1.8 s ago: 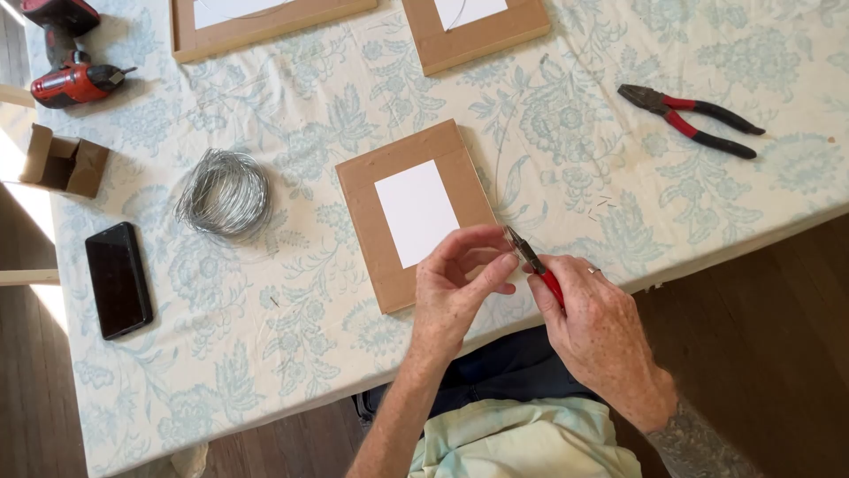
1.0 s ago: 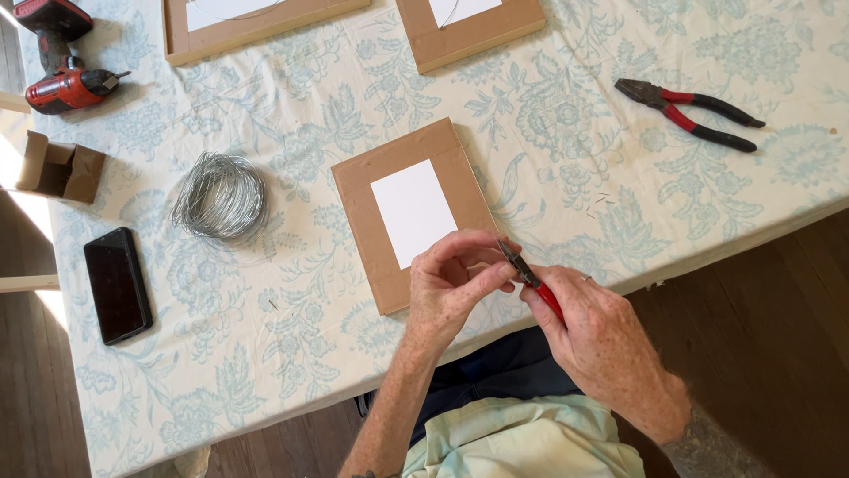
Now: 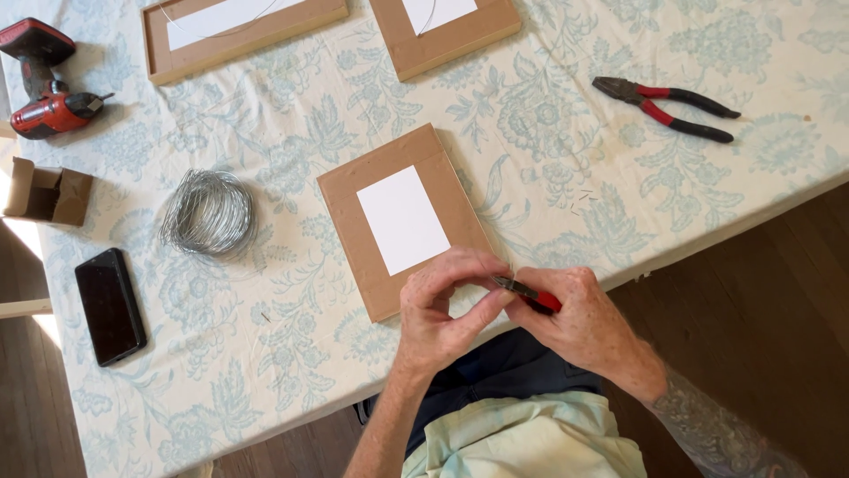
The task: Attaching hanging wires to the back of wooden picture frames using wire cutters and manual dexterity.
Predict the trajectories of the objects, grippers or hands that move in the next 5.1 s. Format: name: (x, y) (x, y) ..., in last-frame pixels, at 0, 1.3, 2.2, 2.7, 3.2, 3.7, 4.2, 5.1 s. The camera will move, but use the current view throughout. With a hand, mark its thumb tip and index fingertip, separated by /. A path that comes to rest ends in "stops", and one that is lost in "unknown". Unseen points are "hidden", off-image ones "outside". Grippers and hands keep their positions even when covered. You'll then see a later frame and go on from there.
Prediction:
small red-handled wire cutters: (533, 296) (571, 263) (616, 182) (628, 162) (622, 176) stops
large red and black pliers: (657, 102) (657, 102) (657, 102) (657, 102) (650, 129) (600, 200) (614, 210) (573, 255)
cut length of hanging wire: (467, 193) hidden (504, 209) (536, 192) (577, 178) (625, 186) (633, 212) (684, 333)
left hand: (512, 292)/(503, 266) (507, 286)/(503, 272) (535, 280)/(531, 269) (528, 281)/(534, 273) (515, 252)/(534, 243) (512, 281)/(505, 258) (495, 271)/(496, 270) (517, 271)/(509, 271)
right hand: (498, 292)/(529, 316) (510, 273)/(519, 257) (590, 198)/(594, 199) (617, 174)/(631, 141) (671, 99)/(618, 130) (532, 228)/(565, 199) (547, 226)/(583, 205) (543, 253)/(525, 234)

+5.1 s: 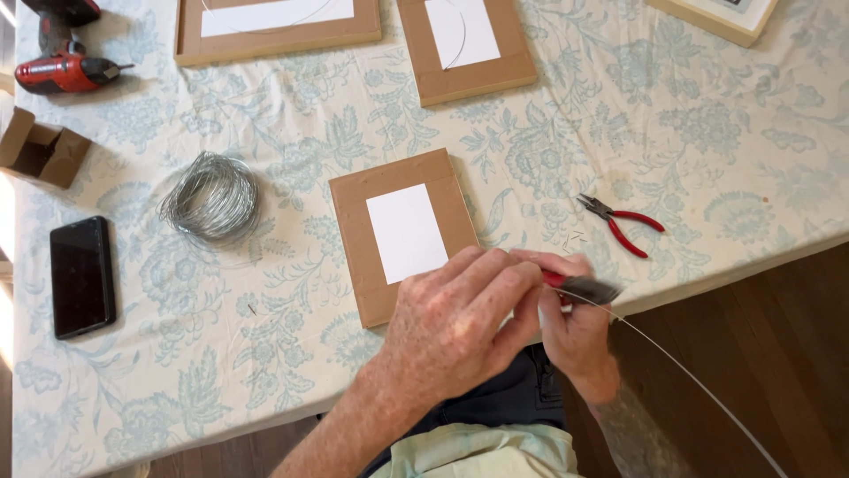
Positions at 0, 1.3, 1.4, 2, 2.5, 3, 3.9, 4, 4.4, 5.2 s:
large red and black pliers: (568, 284) (566, 256) (566, 258) (570, 270) (570, 269) (564, 270) (557, 278) (557, 278) (560, 289) (550, 287)
cut length of hanging wire: (670, 358) (726, 367) (727, 369) (723, 343) (738, 379) (735, 372) (726, 376) (732, 383) (733, 373) (712, 361)
left hand: (537, 281)/(529, 281) (556, 305)/(559, 319) (561, 306)/(566, 319) (565, 317)/(565, 330) (561, 321)/(565, 332) (569, 335)/(570, 335) (560, 333)/(558, 341) (562, 338)/(558, 343) (568, 343)/(567, 350) (567, 363)/(565, 353)
right hand: (542, 279)/(527, 260) (561, 231)/(556, 217) (554, 225)/(548, 214) (528, 221)/(539, 244) (541, 235)/(544, 235) (536, 238)/(534, 240) (526, 247)/(525, 248) (526, 250)/(524, 249) (510, 254)/(524, 265) (522, 270)/(512, 263)

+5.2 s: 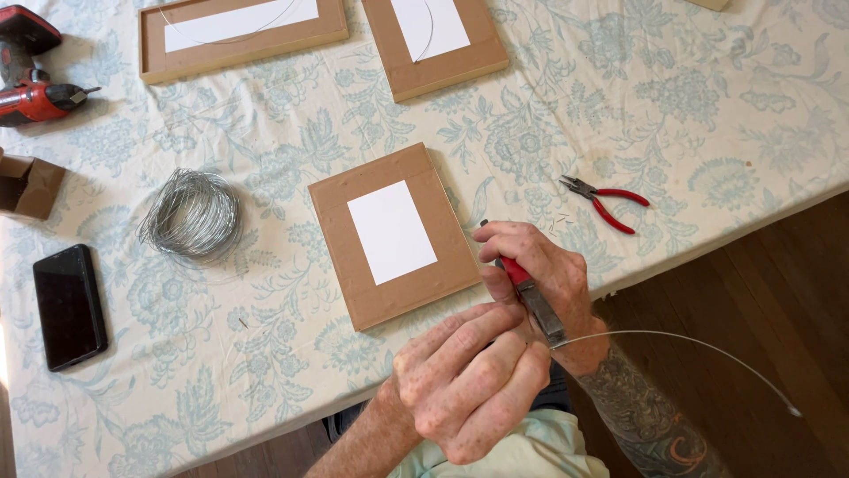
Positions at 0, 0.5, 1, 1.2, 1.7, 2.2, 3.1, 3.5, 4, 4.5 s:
large red and black pliers: (520, 280) (525, 289) (540, 281) (541, 275) (659, 140) (637, 143) (639, 152) stops
cut length of hanging wire: (690, 340) (686, 320) (698, 313) (683, 324) (500, 267) (387, 232) (384, 225) (308, 137) (291, 102) (271, 66)
small paper-backed wooden frame: (391, 232) (391, 232) (391, 232) (391, 232) (391, 232) (391, 232) (381, 225) (308, 137) (288, 104) (279, 90)
left hand: (536, 358)/(537, 347) (527, 346)/(535, 347) (528, 347)/(530, 342) (544, 346)/(535, 350) (349, 316)/(345, 325) (356, 297)/(351, 299) (365, 314)/(320, 262) (299, 220)/(256, 168) (277, 184)/(245, 138) (265, 169)/(236, 124)
right hand: (494, 264)/(486, 257) (488, 263)/(495, 272) (504, 250)/(514, 253) (498, 256)/(520, 248) (623, 145)/(666, 153) (617, 150)/(632, 130) (444, 260)/(448, 209) (351, 180)/(369, 132) (340, 160)/(340, 102) (331, 144)/(329, 93)

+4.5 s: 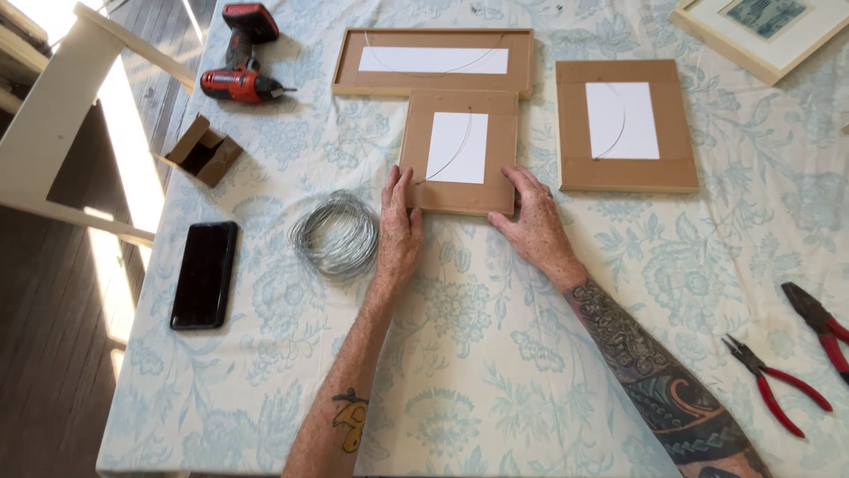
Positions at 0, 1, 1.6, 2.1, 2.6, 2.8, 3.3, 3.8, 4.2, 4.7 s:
small paper-backed wooden frame: (458, 147) (454, 114) stops
wooden frame with black PRENDELO print: outside outside outside outside (653, 363) (556, 370) (538, 386) (565, 435) (536, 383) (513, 373)
left hand: (415, 213)/(410, 169) (498, 304)/(505, 284) (531, 352)/(540, 339) (551, 361)/(558, 334) (518, 326)/(506, 276) (455, 346)/(448, 297) (432, 341)/(415, 298) (379, 460)/(436, 339) (456, 429)/(447, 367) (475, 430)/(442, 364)
right hand: (490, 216)/(506, 167) outside outside outside (707, 409)/(702, 327) (648, 404)/(641, 334) (662, 380)/(656, 308) (746, 435)/(653, 344) (617, 428)/(620, 355) (592, 413)/(589, 354)

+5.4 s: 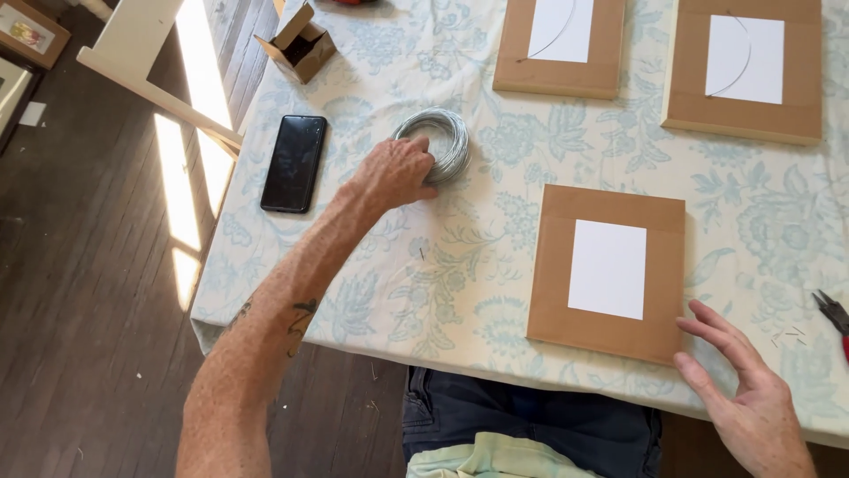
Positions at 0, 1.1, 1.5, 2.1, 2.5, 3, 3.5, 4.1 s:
coil of silver wire: (432, 145) (464, 250) (468, 297) (513, 290) (512, 295) (521, 305) (521, 306) (531, 309)
left hand: (436, 196)/(418, 172) (506, 250)/(484, 265) (504, 228)/(487, 303) (470, 255)/(496, 273) (473, 257)/(497, 287) (483, 263)/(511, 293) (482, 264)/(509, 292) (493, 266)/(515, 293)
right hand: (680, 360)/(675, 329) (480, 336)/(508, 203) (480, 309)/(480, 240) (576, 287)/(560, 246) (629, 248)/(623, 237) (610, 252)/(583, 225) (594, 252)/(569, 223) (570, 244)/(543, 229)

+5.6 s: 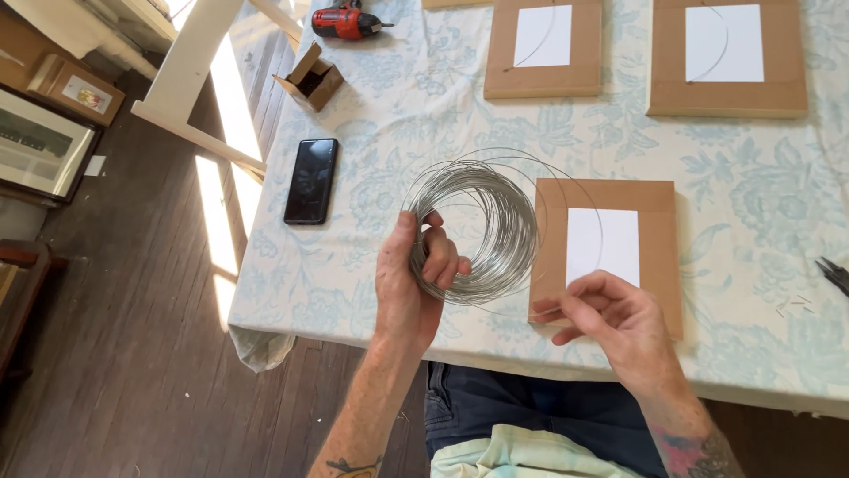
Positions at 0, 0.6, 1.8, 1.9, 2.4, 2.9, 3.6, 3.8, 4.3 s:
coil of silver wire: (472, 232) (451, 224) (453, 221) (453, 221) (454, 219) (472, 197) stops
left hand: (403, 215)/(442, 225) (387, 236)/(409, 247) (414, 238)/(437, 224) (443, 290)/(446, 275) (446, 256)/(466, 240) (495, 296)/(509, 296) (505, 298)/(511, 295) stops
right hand: (566, 302)/(565, 306) (654, 258)/(633, 263) (588, 305)/(596, 310) (592, 305)/(601, 308) (580, 292)/(588, 296) (578, 275)/(579, 282) (692, 313)/(680, 308) (689, 309)/(691, 296) (674, 306)/(697, 269)

